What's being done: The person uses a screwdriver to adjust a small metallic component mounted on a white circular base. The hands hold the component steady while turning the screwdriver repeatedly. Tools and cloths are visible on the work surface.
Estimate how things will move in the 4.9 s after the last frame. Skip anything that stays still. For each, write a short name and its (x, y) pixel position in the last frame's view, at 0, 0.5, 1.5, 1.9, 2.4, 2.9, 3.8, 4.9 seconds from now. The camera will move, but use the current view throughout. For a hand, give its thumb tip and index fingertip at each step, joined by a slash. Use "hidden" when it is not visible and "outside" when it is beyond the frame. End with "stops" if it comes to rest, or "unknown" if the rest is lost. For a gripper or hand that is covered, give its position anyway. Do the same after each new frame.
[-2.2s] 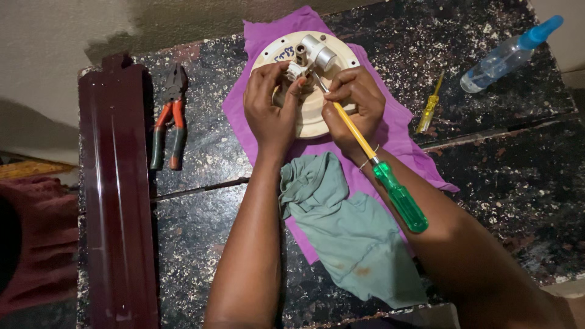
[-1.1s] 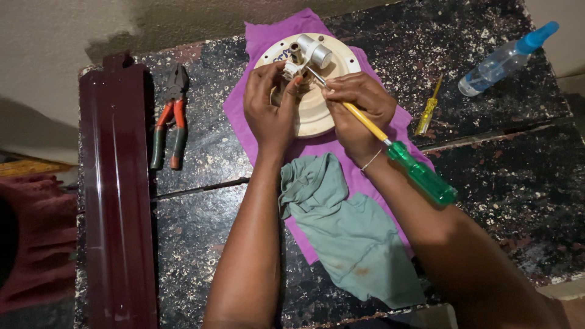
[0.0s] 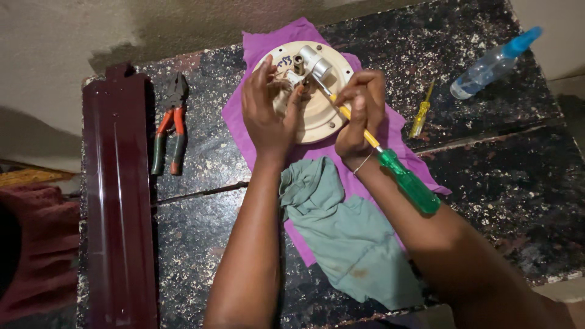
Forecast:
green-handled screwdriver with yellow shaft: (377, 147) (384, 143) (364, 132) (343, 127) (342, 131) (337, 130) stops
left hand: (299, 88)/(270, 61) (295, 96)/(302, 71) (306, 89)/(290, 77) (307, 92)/(291, 81) (304, 89)/(288, 74) (300, 88)/(293, 68) (308, 86)/(294, 71) (303, 86)/(289, 60)
right hand: (362, 99)/(342, 104) (366, 103)/(339, 106) (343, 84)/(342, 82) (319, 89)/(334, 80) (320, 86)/(337, 86) (317, 89)/(335, 89) (320, 87)/(335, 90) (317, 92)/(330, 89)

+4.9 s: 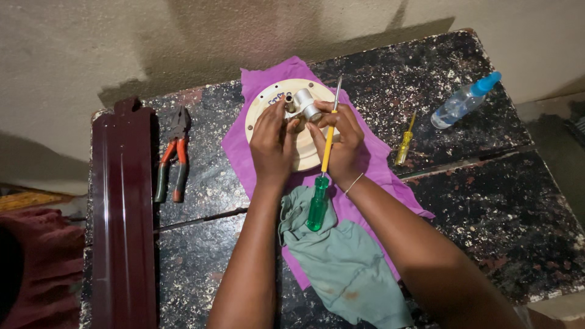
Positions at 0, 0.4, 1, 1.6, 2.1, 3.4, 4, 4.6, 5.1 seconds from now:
green-handled screwdriver with yellow shaft: (325, 163) (341, 184) (351, 188) (358, 189) (356, 188) (360, 183) stops
right hand: (308, 126)/(320, 124) (319, 144)/(312, 125) (316, 140)/(317, 138) stops

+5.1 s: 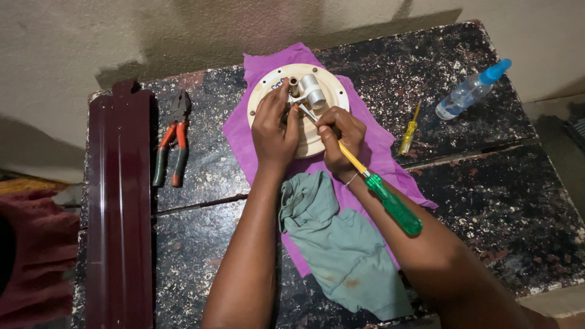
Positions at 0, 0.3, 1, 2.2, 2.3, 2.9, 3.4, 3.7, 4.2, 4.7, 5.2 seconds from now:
green-handled screwdriver with yellow shaft: (364, 172) (363, 171) (343, 182) (341, 176) (341, 176) (348, 173) (342, 183) (328, 186) (338, 190) (361, 177) (342, 183)
right hand: (324, 127)/(321, 127) (325, 125)/(322, 126) (312, 128)/(319, 125) (305, 124)/(309, 125) (304, 125)/(308, 125) (305, 127)/(307, 125) (316, 142)/(312, 140) (309, 150)/(310, 147) (314, 137)/(310, 133) (328, 116)/(330, 109) (320, 132)/(321, 129)

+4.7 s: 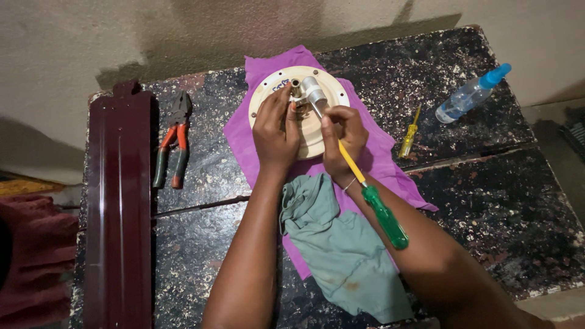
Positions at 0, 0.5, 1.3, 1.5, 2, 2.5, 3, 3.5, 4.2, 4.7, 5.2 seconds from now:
green-handled screwdriver with yellow shaft: (360, 178) (341, 185) (351, 180) (344, 185) (337, 186) (336, 186) (338, 185) (349, 181) (343, 184) (348, 178) (357, 168)
right hand: (327, 118)/(329, 111) (320, 134)/(321, 131) (323, 137)/(322, 134) (320, 141)/(316, 135) (314, 142)/(310, 136) (313, 141)/(310, 134) (315, 141)/(310, 134) (319, 136)/(313, 124) (316, 136)/(311, 131) (311, 127)/(317, 127) (311, 127)/(313, 124)

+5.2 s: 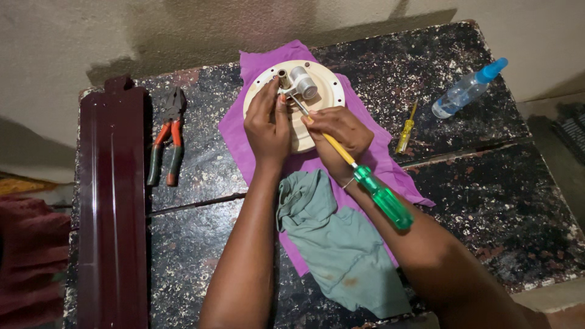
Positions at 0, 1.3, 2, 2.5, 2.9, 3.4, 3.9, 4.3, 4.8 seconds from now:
green-handled screwdriver with yellow shaft: (353, 164) (343, 173) (355, 167) (350, 169) (353, 165) (352, 161) (346, 164) (336, 154) (335, 152)
right hand: (307, 123)/(309, 120) (310, 129)/(314, 143) (326, 112)/(326, 106) (315, 116)/(324, 121) (315, 115)/(322, 116) (307, 119)/(312, 116) (333, 108)/(324, 102) (313, 109)/(322, 111) (311, 105)/(322, 110)

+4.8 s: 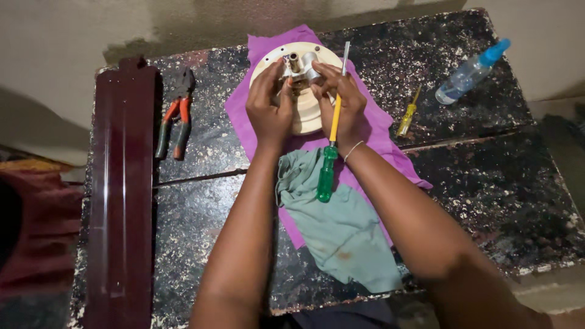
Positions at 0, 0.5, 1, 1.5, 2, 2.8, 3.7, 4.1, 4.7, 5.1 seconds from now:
green-handled screwdriver with yellow shaft: (334, 132) (333, 129) (333, 130) (334, 131) (336, 132) (320, 143) (326, 143) (330, 139) stops
left hand: (287, 83)/(281, 65) (298, 102)/(286, 97) (296, 95)/(287, 94) (294, 97)/(283, 92) (291, 102)/(289, 96) (295, 101)/(288, 97) (280, 88)/(278, 89) (294, 92)/(289, 67) (295, 88)/(288, 65) (297, 86)/(286, 63)
right hand: (312, 86)/(322, 89) (313, 87)/(321, 87) (314, 88)/(322, 89) (315, 91)/(322, 90) (315, 92)/(322, 91) (297, 103)/(303, 93) (305, 102)/(310, 97) (307, 98)/(323, 106) stops

